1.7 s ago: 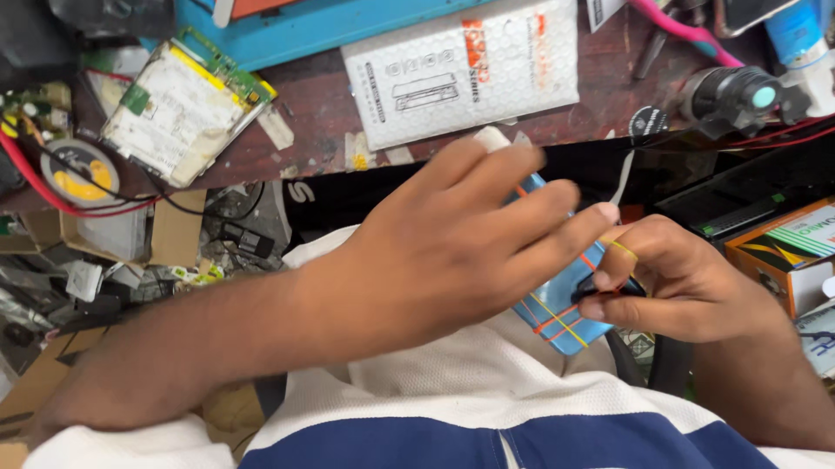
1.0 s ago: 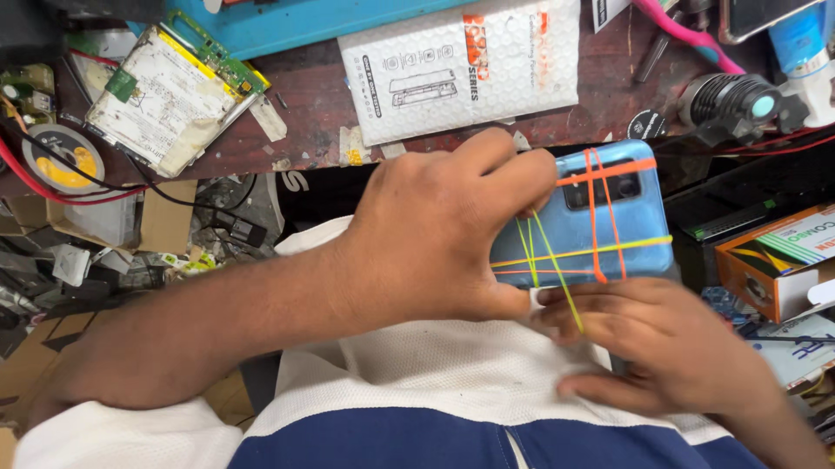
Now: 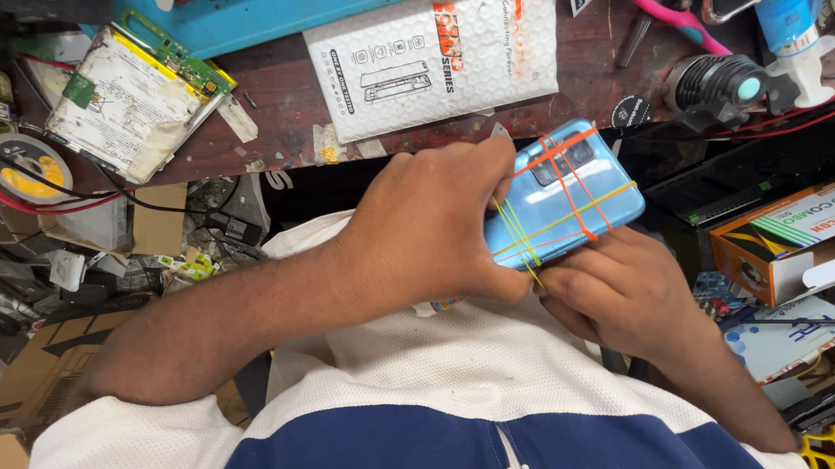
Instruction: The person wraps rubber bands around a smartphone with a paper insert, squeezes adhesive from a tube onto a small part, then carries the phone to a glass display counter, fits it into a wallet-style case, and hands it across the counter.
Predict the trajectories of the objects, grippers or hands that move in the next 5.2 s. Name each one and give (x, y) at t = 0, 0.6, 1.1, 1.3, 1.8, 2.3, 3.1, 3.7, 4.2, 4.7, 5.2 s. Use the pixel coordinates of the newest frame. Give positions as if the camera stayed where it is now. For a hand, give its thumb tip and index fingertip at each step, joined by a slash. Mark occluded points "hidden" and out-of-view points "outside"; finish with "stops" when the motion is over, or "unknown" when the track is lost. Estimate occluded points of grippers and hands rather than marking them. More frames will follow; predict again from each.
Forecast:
blue smartphone wrapped in rubber bands: (541, 208) (524, 208) (514, 212) (509, 216) (505, 242) (438, 197) (422, 143) (462, 221) (411, 221) (449, 60) outside
yellow-green rubber band: (517, 238) (512, 225) (484, 233) (483, 235) (501, 277) hidden hidden (443, 277) (444, 170) (445, 71) outside
left hand: (521, 281)/(489, 197) (552, 285)/(519, 145) (538, 254)/(497, 156) (536, 255)/(495, 158) (510, 247)/(524, 169) (465, 224)/(454, 122) (471, 164)/(440, 51) (488, 316)/(449, 160) (442, 292)/(442, 158) (395, 120)/(407, 109) (403, 71)/outside
right hand: (546, 293)/(553, 281) (552, 271)/(570, 242) (551, 266)/(537, 262) (547, 268)/(539, 275) (521, 315)/(523, 252) (493, 264)/(486, 230) (487, 213)/(465, 200) (512, 264)/(493, 241) (489, 284)/(504, 199) (467, 144)/(488, 20) outside

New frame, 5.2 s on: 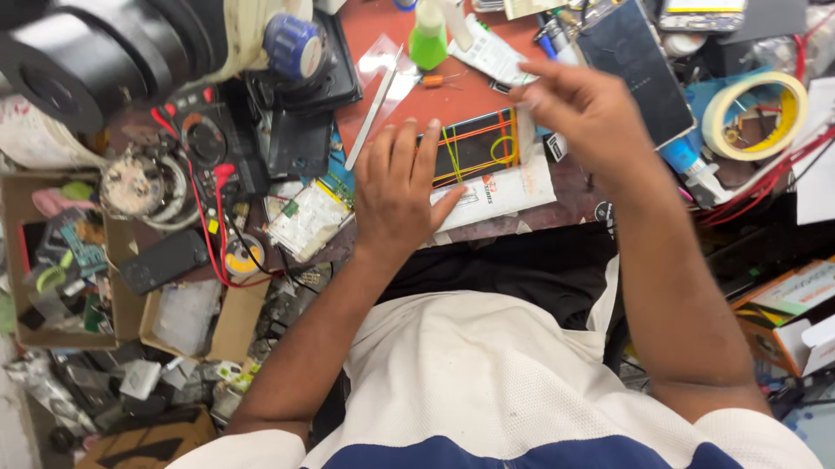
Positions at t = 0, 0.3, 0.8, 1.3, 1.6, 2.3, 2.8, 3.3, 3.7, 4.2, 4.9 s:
blue smartphone wrapped in rubber bands: (459, 150) (472, 144) (440, 97) (425, 109) (425, 109) (425, 109) hidden hidden hidden hidden hidden
yellow-green rubber band: (453, 154) (447, 143) (436, 124) (425, 104) (425, 104) hidden hidden hidden hidden hidden hidden
black smartphone with gold edges: (637, 72) (637, 72) (637, 72) (640, 55) (684, 134) outside outside outside outside outside outside
left hand: (462, 194)/(434, 124) (461, 186)/(469, 105) (468, 144)/(484, 105) (553, 118)/(567, 88) (633, 112)/(648, 66) outside outside outside outside outside outside
right hand: (516, 80)/(507, 46) (573, 156)/(582, 127) (631, 258)/(648, 240) (617, 100)/outside (664, 167)/(732, 67) (832, 324)/outside outside outside outside outside outside

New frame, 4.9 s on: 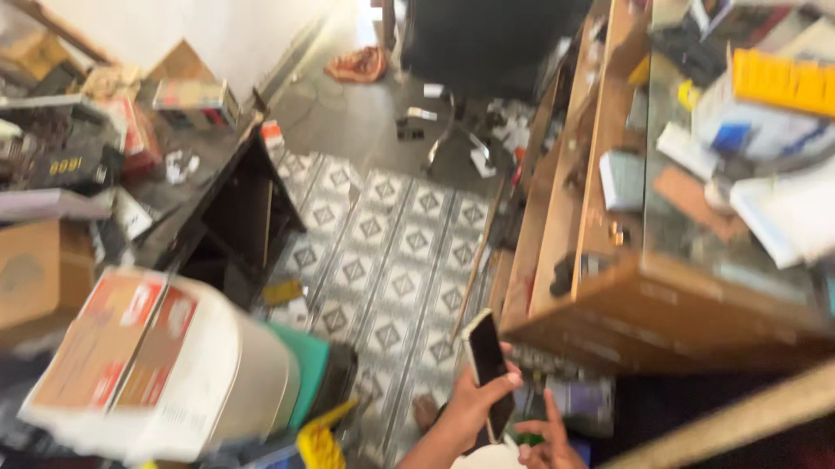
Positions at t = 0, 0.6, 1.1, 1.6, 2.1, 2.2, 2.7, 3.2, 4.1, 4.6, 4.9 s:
black smartphone with gold edges: (489, 371) (323, 199) (301, 73) outside outside outside outside outside hidden hidden outside
left hand: (514, 379)/(505, 349) (352, 200)/(338, 188) (319, 79)/(311, 71) outside outside outside outside outside outside outside outside
right hand: (506, 436)/(541, 371) (400, 142)/(396, 142) (354, 40)/(354, 43) outside outside outside outside outside outside outside outside

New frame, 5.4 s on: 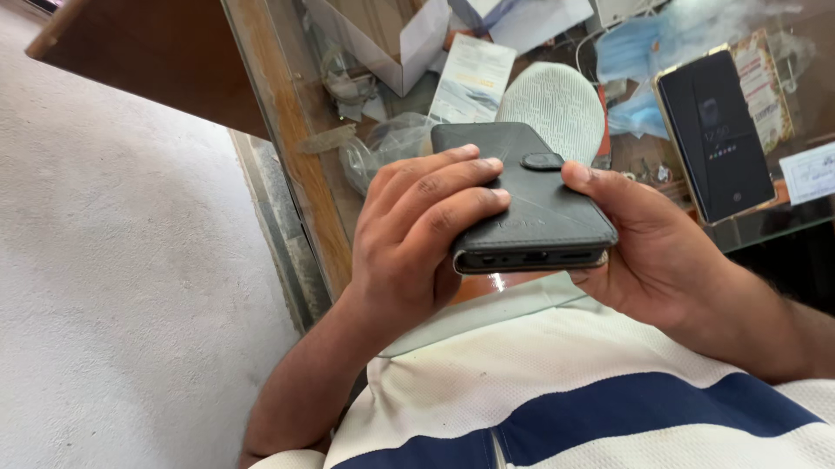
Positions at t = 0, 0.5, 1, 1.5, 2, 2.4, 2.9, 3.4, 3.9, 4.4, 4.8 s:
phone in black wallet case: (522, 195) (510, 198) (485, 192) (501, 159) (463, 179) (470, 170) (472, 163) (478, 163) (477, 167) (468, 167) (440, 166)
left hand: (498, 219)/(504, 190) (474, 223)/(480, 194) (500, 276)/(512, 260) (466, 244)/(495, 227) (408, 229)/(393, 161) (390, 240)/(390, 182) (388, 234)/(389, 175) (377, 234)/(389, 161) (388, 239)/(396, 162) (399, 221)/(394, 142) (377, 157)/(377, 107)
right hand: (587, 167)/(544, 189) (568, 168)/(534, 188) (526, 196)/(500, 175) (575, 126)/(530, 126) (538, 163)/(518, 142) (552, 151)/(526, 142) (551, 135)/(520, 136) (562, 135)/(539, 147) (555, 146)/(527, 157) (538, 148)/(517, 150) (493, 168)/(480, 114)

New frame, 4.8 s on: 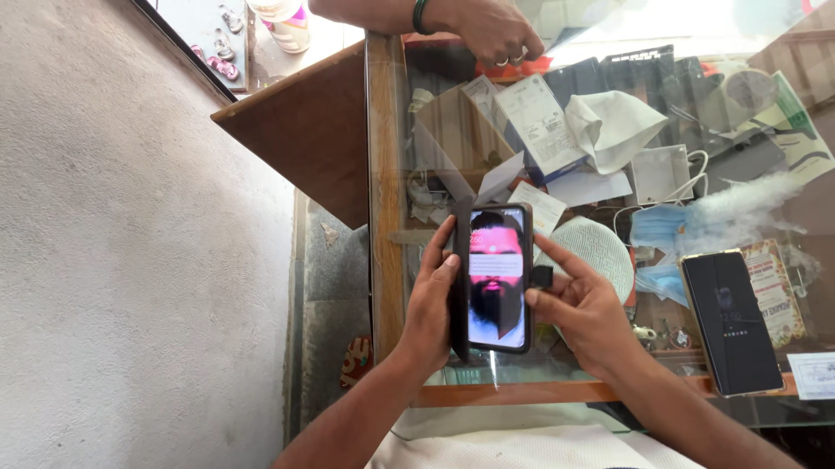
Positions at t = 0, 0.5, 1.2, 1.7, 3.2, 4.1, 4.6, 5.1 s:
phone in black wallet case: (493, 279) (492, 294) (518, 256) (536, 248) (530, 190) (516, 165) (528, 159) (533, 157)
left hand: (448, 258)/(454, 220) (506, 278)/(484, 240) (501, 226)/(503, 212) (521, 228)/(514, 201) (524, 149)/(504, 144) (488, 140)/(484, 135) (512, 158)/(496, 137) (527, 179)/(494, 128)
right hand: (537, 292)/(534, 247) (540, 299)/(542, 266) (553, 245)/(538, 228) (558, 235)/(555, 207) (531, 185)/(549, 160) (516, 221)/(577, 132) (526, 210)/(582, 127) (529, 204)/(584, 129)

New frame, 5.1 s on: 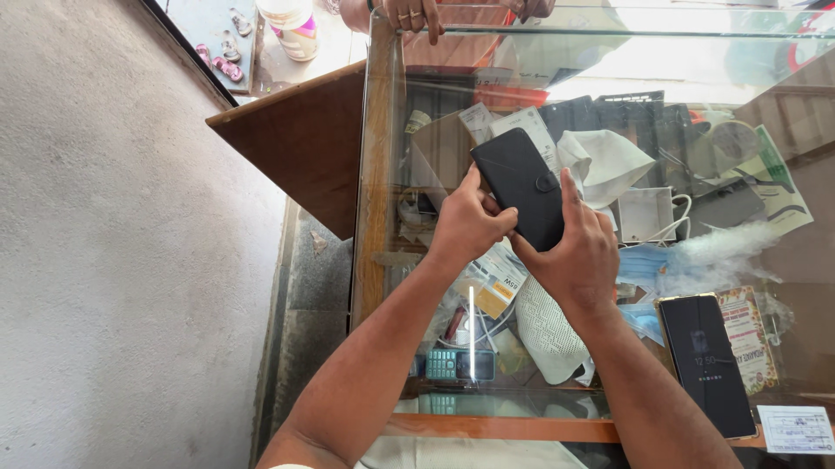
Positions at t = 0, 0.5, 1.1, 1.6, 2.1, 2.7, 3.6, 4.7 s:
phone in black wallet case: (522, 189) (490, 182) (536, 223) (540, 221) (539, 221) (541, 221) (541, 229) (527, 236)
left hand: (515, 211)/(486, 157) (460, 157)/(478, 151) (510, 203)/(540, 209) (511, 203)/(536, 200) (512, 204)/(536, 199) (515, 201)/(536, 192) (525, 202)/(532, 192) (525, 200)/(529, 190)
right hand: (515, 234)/(573, 167) (518, 246)/(573, 179) (545, 234)/(573, 196) (550, 237)/(576, 195) (550, 237)/(575, 194) (557, 241)/(601, 196) (553, 250)/(660, 225) (535, 258)/(548, 218)

